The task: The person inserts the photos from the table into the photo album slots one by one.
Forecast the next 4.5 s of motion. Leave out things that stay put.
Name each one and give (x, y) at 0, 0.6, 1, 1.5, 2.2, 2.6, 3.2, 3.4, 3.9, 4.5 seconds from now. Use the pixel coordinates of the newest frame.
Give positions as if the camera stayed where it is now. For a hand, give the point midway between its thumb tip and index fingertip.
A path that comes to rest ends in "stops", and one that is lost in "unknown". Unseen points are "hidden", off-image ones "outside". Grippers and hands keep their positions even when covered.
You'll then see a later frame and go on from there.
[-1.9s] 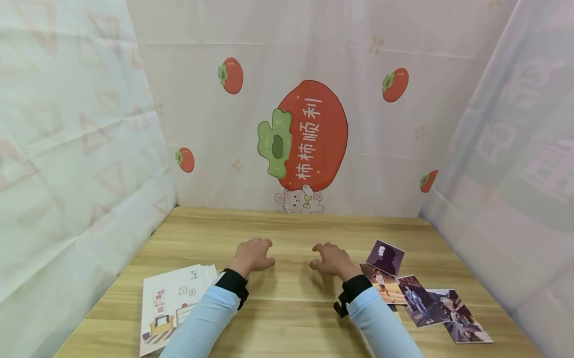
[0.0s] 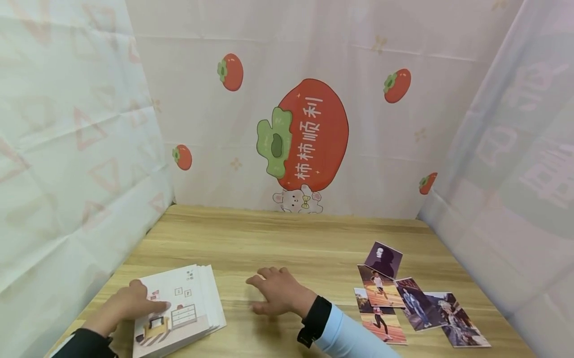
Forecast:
white photo album: hidden (180, 308) (177, 304) (175, 298) (174, 292) (195, 277) (260, 272) (271, 277) (284, 289) (287, 300)
right hand: (244, 297) (247, 300) (248, 300) (249, 301) (252, 297) (264, 278) (300, 270) (311, 274) (322, 286) unknown

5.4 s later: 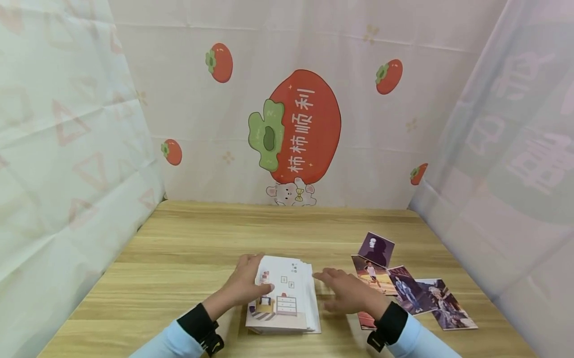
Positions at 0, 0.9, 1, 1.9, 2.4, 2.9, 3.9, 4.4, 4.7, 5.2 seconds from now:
white photo album: (283, 294) (283, 294) (283, 294) (284, 294) (283, 292) (282, 292) (266, 291) (261, 292) stops
left hand: (264, 272) (262, 329) (263, 329) (261, 322) (264, 302) (264, 294) (202, 283) (194, 300) (196, 311) (202, 316)
right hand: (313, 292) (309, 325) stops

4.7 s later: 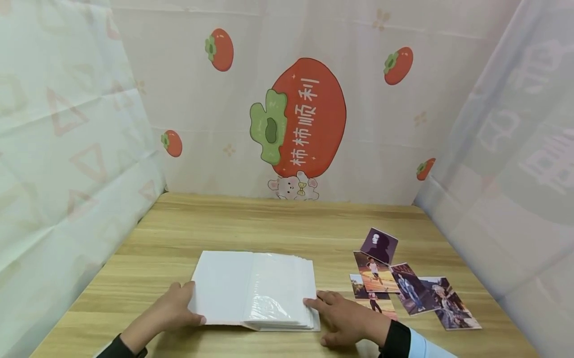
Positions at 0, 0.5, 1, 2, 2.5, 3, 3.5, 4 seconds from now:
orange sunset runner photo: (377, 272) (377, 272) (377, 272) (377, 272) (377, 272) (376, 273) (389, 282) (389, 283)
left hand: (194, 306) (200, 310) (207, 309) stops

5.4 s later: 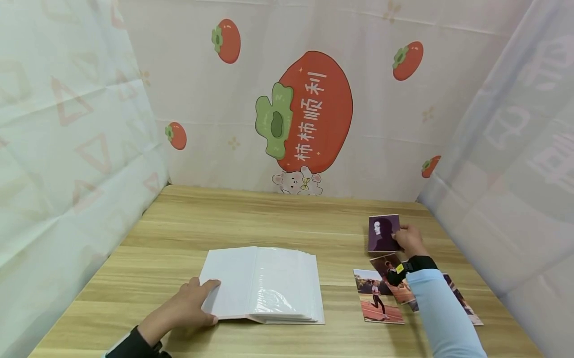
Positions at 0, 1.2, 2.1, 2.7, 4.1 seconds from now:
dark purple portrait photo: (385, 233) (333, 227) (314, 221) (300, 223) (287, 231)
left hand: (214, 305) (264, 315) (261, 311) stops
right hand: (394, 233) (347, 223) (327, 223) (314, 228) (301, 228)

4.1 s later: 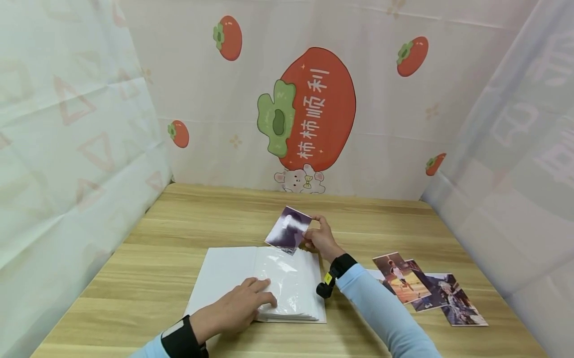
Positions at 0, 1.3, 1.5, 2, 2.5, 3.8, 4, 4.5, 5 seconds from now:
dark purple portrait photo: (289, 230) (281, 241) (280, 245) (277, 254) (275, 258) (273, 271) stops
right hand: (303, 226) (294, 230) (292, 232) (290, 237) (286, 243) (282, 250) (281, 251) (282, 251) (288, 267)

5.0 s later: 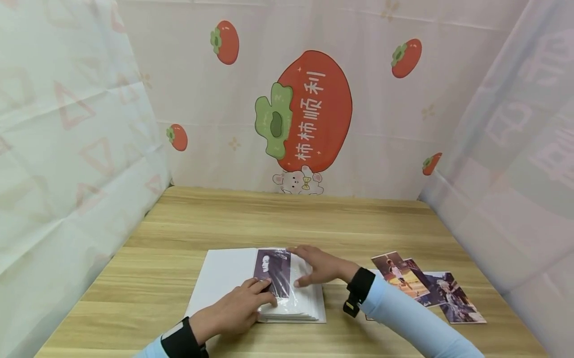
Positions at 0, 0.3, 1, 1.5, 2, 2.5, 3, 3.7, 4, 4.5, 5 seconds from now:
dark purple portrait photo: (273, 273) (273, 273) (272, 273) (271, 271) (271, 269) (266, 259) hidden hidden hidden hidden hidden
left hand: (261, 312) (262, 314) (262, 315) (264, 305) (264, 298) (255, 292) (247, 283) (208, 294) (206, 307) (203, 312) (202, 314)
right hand: (287, 267) (295, 286) (304, 296) stops

